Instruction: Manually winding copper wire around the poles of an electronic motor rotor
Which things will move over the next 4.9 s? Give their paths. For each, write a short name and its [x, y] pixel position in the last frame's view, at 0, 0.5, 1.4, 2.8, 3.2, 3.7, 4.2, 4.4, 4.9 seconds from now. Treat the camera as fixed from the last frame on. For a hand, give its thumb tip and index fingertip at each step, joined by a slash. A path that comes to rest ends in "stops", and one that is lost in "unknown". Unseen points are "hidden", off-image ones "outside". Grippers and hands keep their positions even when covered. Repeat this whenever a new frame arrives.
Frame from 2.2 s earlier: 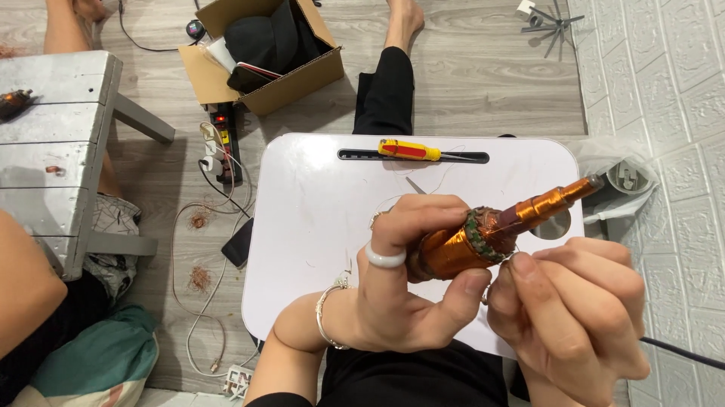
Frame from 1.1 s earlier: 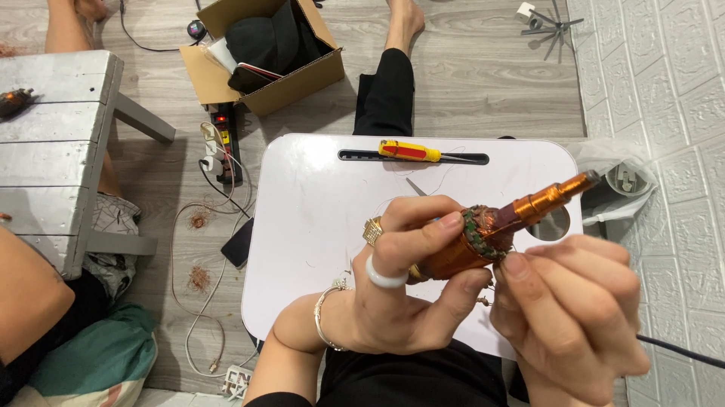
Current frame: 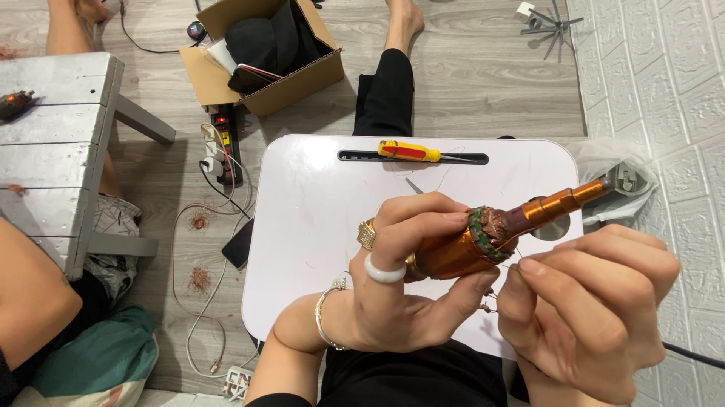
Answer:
copper-wound motor rotor: [489, 234] [490, 235] [506, 243] [511, 246] [514, 246] [514, 246] [503, 207] [501, 204] [490, 209]
left hand: [489, 272]/[454, 216] [487, 272]/[454, 219] [505, 287]/[474, 232] [487, 286]/[476, 238] [488, 286]/[479, 241] [490, 284]/[483, 246] [485, 244]/[481, 183] [483, 240]/[478, 180] [475, 244]/[454, 185]
right hand: [507, 258]/[526, 272] [501, 259]/[518, 273] [497, 266]/[524, 285] [501, 273]/[526, 289] [505, 270]/[525, 291] [504, 273]/[523, 291] [611, 377]/[605, 307] [631, 401]/[634, 360] [489, 248]/[523, 188]

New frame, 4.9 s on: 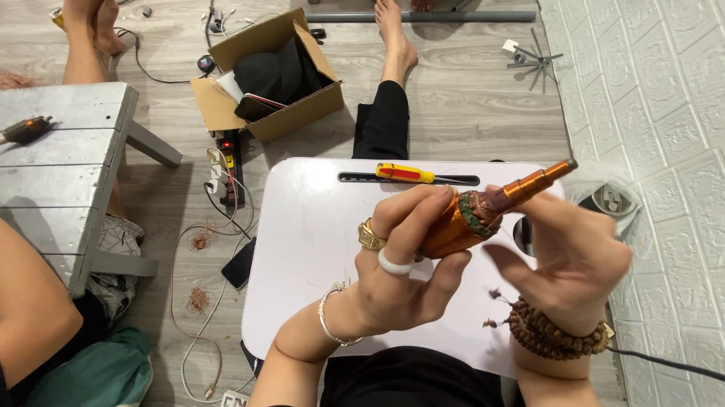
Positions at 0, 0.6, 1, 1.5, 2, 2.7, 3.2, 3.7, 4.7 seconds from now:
copper-wound motor rotor: [478, 215] [475, 222] [466, 235] [442, 226] [455, 225] [466, 228] [460, 214] [459, 215] [477, 229]
left hand: [467, 249]/[445, 194] [474, 263]/[459, 193] [458, 261]/[457, 206] [413, 224]/[456, 192] [434, 235]/[457, 196] [482, 264]/[440, 201] [449, 241]/[450, 181] [431, 232]/[460, 189] [467, 259]/[471, 198]
right hand: [481, 255]/[509, 198] [474, 254]/[496, 202] [479, 254]/[499, 224] [513, 250]/[517, 230] [490, 265]/[486, 259] [493, 242]/[495, 233] [492, 234]/[494, 230] [501, 268]/[497, 254] [480, 270]/[475, 272]

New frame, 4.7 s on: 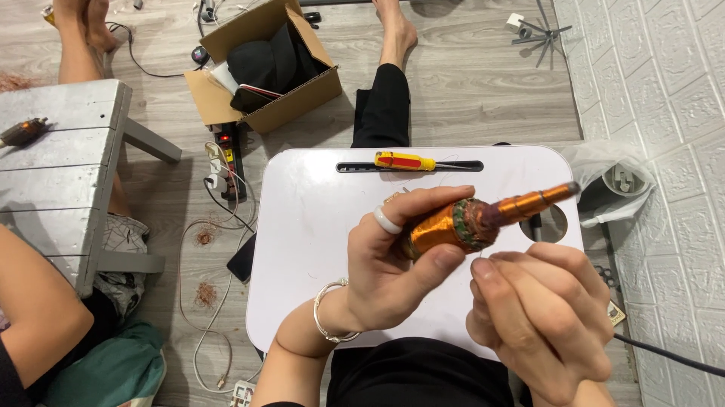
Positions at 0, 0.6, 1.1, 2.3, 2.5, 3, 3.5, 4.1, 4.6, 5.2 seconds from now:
copper-wound motor rotor: [471, 224] [475, 225] [476, 231] [467, 230] [465, 229] [469, 236] stops
left hand: [462, 256]/[465, 192] [460, 254]/[470, 192] [454, 259]/[471, 202] [453, 261]/[461, 204] [452, 261]/[457, 203] [454, 267]/[463, 205] [456, 273]/[462, 211] [456, 268]/[467, 210] stops
right hand: [477, 266]/[471, 269] [461, 273]/[462, 296] [487, 277]/[496, 304] [494, 249]/[519, 260] [499, 244]/[516, 260] [490, 269]/[506, 271] [482, 275]/[507, 274] [487, 268]/[509, 277] [479, 275]/[506, 271] [484, 271]/[502, 273]

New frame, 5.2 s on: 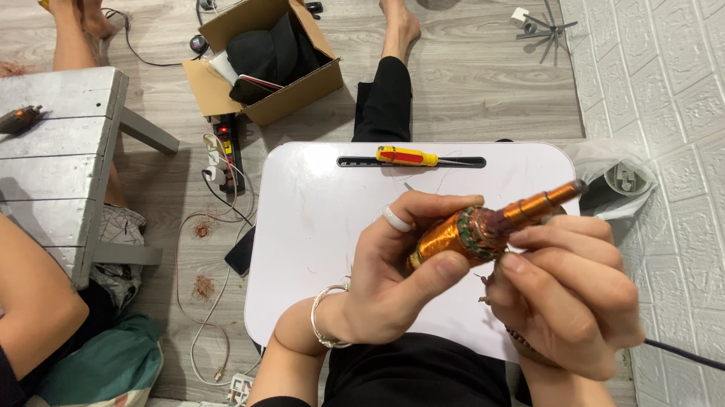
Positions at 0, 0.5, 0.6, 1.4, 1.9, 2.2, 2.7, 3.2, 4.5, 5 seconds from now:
copper-wound motor rotor: [477, 233] [473, 232] [475, 234] [483, 241] [482, 242] [478, 235] [466, 238] [469, 239] [479, 234] [457, 209]
left hand: [461, 265]/[471, 204] [457, 263]/[468, 204] [457, 268]/[470, 206] [484, 261]/[465, 236] [486, 261]/[460, 233] [480, 256]/[452, 226] [472, 246]/[453, 236] [477, 246]/[456, 231] [479, 262]/[472, 200] [436, 216]/[460, 185]
right hand: [489, 270]/[507, 271] [496, 258]/[515, 259] [491, 258]/[514, 267] [509, 265]/[524, 236] [486, 278]/[500, 239] [502, 284]/[508, 263] [489, 265]/[491, 241] [488, 276]/[484, 265] [493, 289]/[496, 280] [527, 300]/[537, 286]

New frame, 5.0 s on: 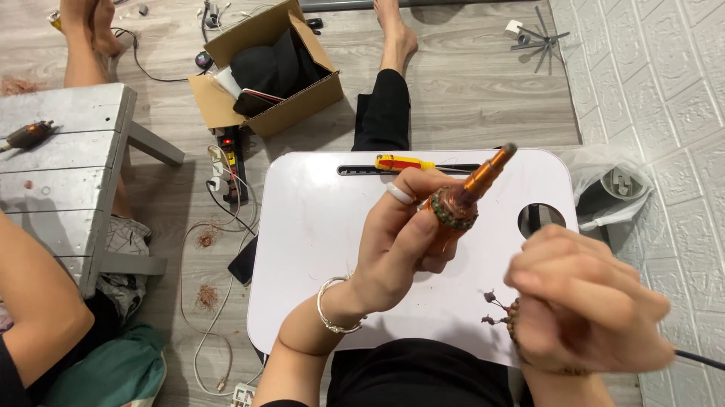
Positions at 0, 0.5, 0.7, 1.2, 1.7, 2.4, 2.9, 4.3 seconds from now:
copper-wound motor rotor: [453, 210] [449, 216] [451, 218] [454, 220] [442, 217] [439, 232] [445, 239] [442, 249]
left hand: [433, 217]/[455, 187] [412, 201]/[457, 198] [416, 202]/[458, 198] [431, 214]/[460, 211] [439, 230]/[461, 205] [442, 251]/[453, 208] [442, 256]/[462, 216] [424, 261]/[463, 226]
right hand: [521, 297]/[532, 283] [469, 236]/[495, 222] [476, 232]/[493, 223] [473, 241]/[495, 227] [475, 240]/[497, 222] [438, 264]/[461, 270] [450, 260]/[468, 272] [452, 285]/[469, 285]

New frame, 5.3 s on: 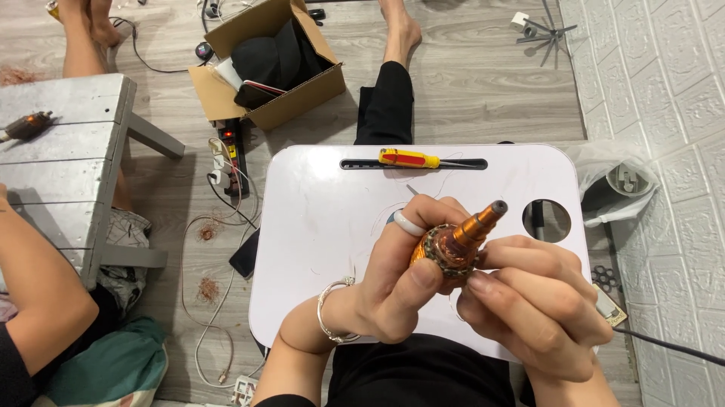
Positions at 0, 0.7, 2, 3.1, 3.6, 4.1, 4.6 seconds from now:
copper-wound motor rotor: [449, 250] [447, 251] [453, 267] [466, 236] [450, 217] [449, 188] [469, 187]
left hand: [434, 267]/[466, 222] [442, 272]/[463, 226] [454, 294]/[469, 239] [438, 238]/[491, 208] [433, 231]/[472, 174] [487, 237]/[424, 129] [456, 216]/[446, 207]
right hand: [456, 287]/[477, 289] [454, 284]/[486, 285] [459, 331]/[478, 329] [483, 272]/[475, 209] [459, 249]/[465, 137] [473, 206]/[427, 146] [477, 213]/[448, 158]

